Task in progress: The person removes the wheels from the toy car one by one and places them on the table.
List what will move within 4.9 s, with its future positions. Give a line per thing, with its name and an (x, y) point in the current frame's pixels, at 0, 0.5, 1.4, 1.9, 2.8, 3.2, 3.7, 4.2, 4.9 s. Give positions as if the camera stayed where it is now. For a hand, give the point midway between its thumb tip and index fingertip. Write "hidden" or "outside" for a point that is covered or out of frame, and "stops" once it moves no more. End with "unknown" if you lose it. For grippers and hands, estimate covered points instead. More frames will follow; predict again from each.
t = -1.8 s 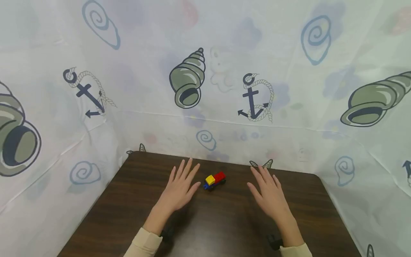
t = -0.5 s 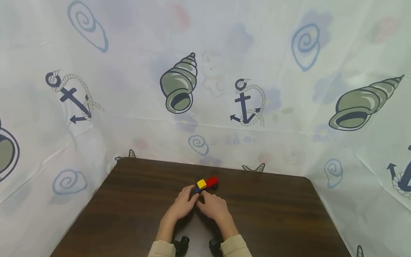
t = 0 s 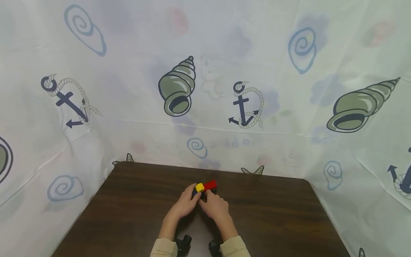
blue, red and yellow toy truck: (205, 188) (205, 190) (204, 197) (200, 184) (190, 179) (192, 177) (192, 181) (193, 188) (191, 190)
black toy wheel: hidden hidden (198, 189) (194, 182) (185, 180) hidden hidden hidden hidden
left hand: (193, 188) (195, 191) (201, 185) (196, 175) (187, 174) (187, 173) (187, 173) stops
right hand: (197, 198) (198, 200) (204, 191) (199, 182) (191, 179) (192, 181) (192, 181) (192, 182) (191, 178)

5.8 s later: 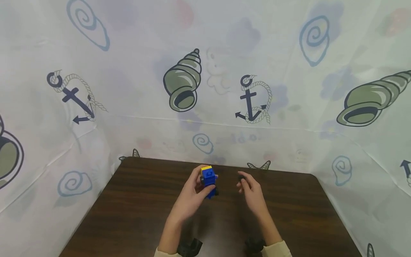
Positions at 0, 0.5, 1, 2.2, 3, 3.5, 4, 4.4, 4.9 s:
blue, red and yellow toy truck: (209, 181) (216, 190) (214, 193) (217, 192) (211, 185) (211, 184) (205, 184) (202, 186) (202, 187)
black toy wheel: (241, 177) (248, 184) (249, 184) hidden (249, 186) stops
black toy wheel: (216, 192) (220, 203) (219, 207) (226, 205) hidden hidden (214, 199) (214, 196) (214, 193)
left hand: (206, 175) (213, 185) (212, 187) (213, 184) (206, 178) (206, 176) (201, 177) (196, 181) (194, 179)
right hand: (234, 175) (243, 183) (245, 182) (229, 181) (215, 190) (212, 189) (207, 196) (204, 198) (203, 197)

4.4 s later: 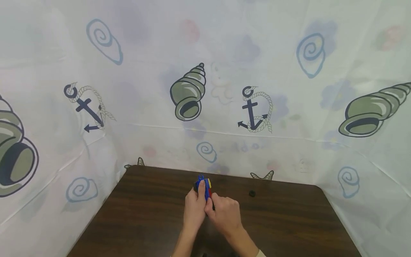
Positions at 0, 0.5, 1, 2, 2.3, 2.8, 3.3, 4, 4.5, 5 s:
blue, red and yellow toy truck: (206, 192) (206, 193) (201, 191) (209, 189) (214, 190) (212, 182) (211, 185) (213, 190) (215, 193) (215, 196)
black toy wheel: (218, 201) (218, 198) (218, 195) (256, 190) (262, 189) stops
black toy wheel: hidden hidden hidden hidden hidden hidden hidden (204, 185) (212, 181) (217, 183)
black toy wheel: (196, 186) (196, 185) (190, 182) (202, 180) (207, 180) (212, 173) (214, 176) (224, 188) (226, 197) (226, 205)
left hand: (200, 187) (198, 185) (193, 181) (204, 181) (209, 182) (206, 179) (205, 182) (205, 183) (207, 184) (209, 186)
right hand: (208, 203) (207, 203) (207, 194) (250, 188) (256, 187) (255, 191) (254, 192) (255, 192) (257, 192) (252, 184)

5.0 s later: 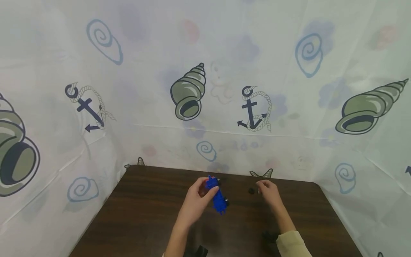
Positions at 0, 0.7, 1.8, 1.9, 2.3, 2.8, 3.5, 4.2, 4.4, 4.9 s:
blue, red and yellow toy truck: (216, 194) (222, 198) (213, 187) (213, 187) (215, 192) (215, 195) (209, 195) (213, 198) (210, 196) (207, 196)
black toy wheel: (218, 181) (228, 189) hidden hidden hidden hidden hidden (242, 184) (252, 184) (270, 187)
black toy wheel: (227, 203) (229, 208) hidden hidden (216, 210) (215, 211) (211, 208) (210, 213) (208, 210) (206, 211)
left hand: (210, 184) (218, 187) (212, 186) (213, 185) (211, 186) (210, 187) (201, 184) (208, 188) (205, 185) (203, 185)
right hand: (252, 182) (228, 182) (215, 189) (215, 189) (216, 189) (216, 188) (216, 193) (233, 183) (243, 182) (264, 186)

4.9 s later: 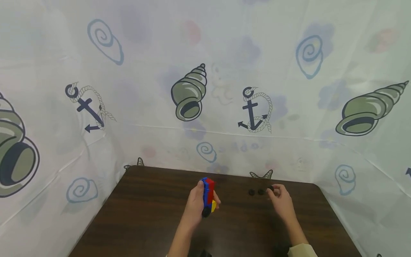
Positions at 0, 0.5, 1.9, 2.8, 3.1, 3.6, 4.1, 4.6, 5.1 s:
blue, red and yellow toy truck: (208, 197) (205, 195) (221, 201) (221, 205) (217, 199) (213, 193) stops
black toy wheel: (206, 212) (207, 209) (226, 213) (220, 220) (218, 212) hidden hidden hidden hidden
left hand: (204, 186) (200, 183) (220, 194) (219, 199) (213, 192) (209, 186) (208, 188) (205, 187) (204, 187)
right hand: (264, 187) (268, 193) (263, 191) (245, 183) (226, 194) (212, 203) (212, 204) (213, 200) (209, 203)

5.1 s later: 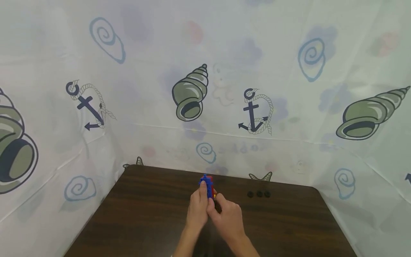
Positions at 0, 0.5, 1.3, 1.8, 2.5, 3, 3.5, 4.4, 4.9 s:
blue, red and yellow toy truck: (209, 193) (210, 193) (213, 196) (211, 194) (211, 198) (215, 193) (220, 201) (220, 200) (226, 203)
black toy wheel: hidden hidden hidden (232, 199) (266, 194) (277, 194) stops
left hand: (203, 188) (203, 192) (207, 191) (206, 187) (209, 189) (211, 189) (217, 198) (217, 197) (224, 200)
right hand: (208, 204) (208, 204) (214, 206) (224, 197) (260, 192) (271, 193) (271, 195) (270, 193) (272, 185)

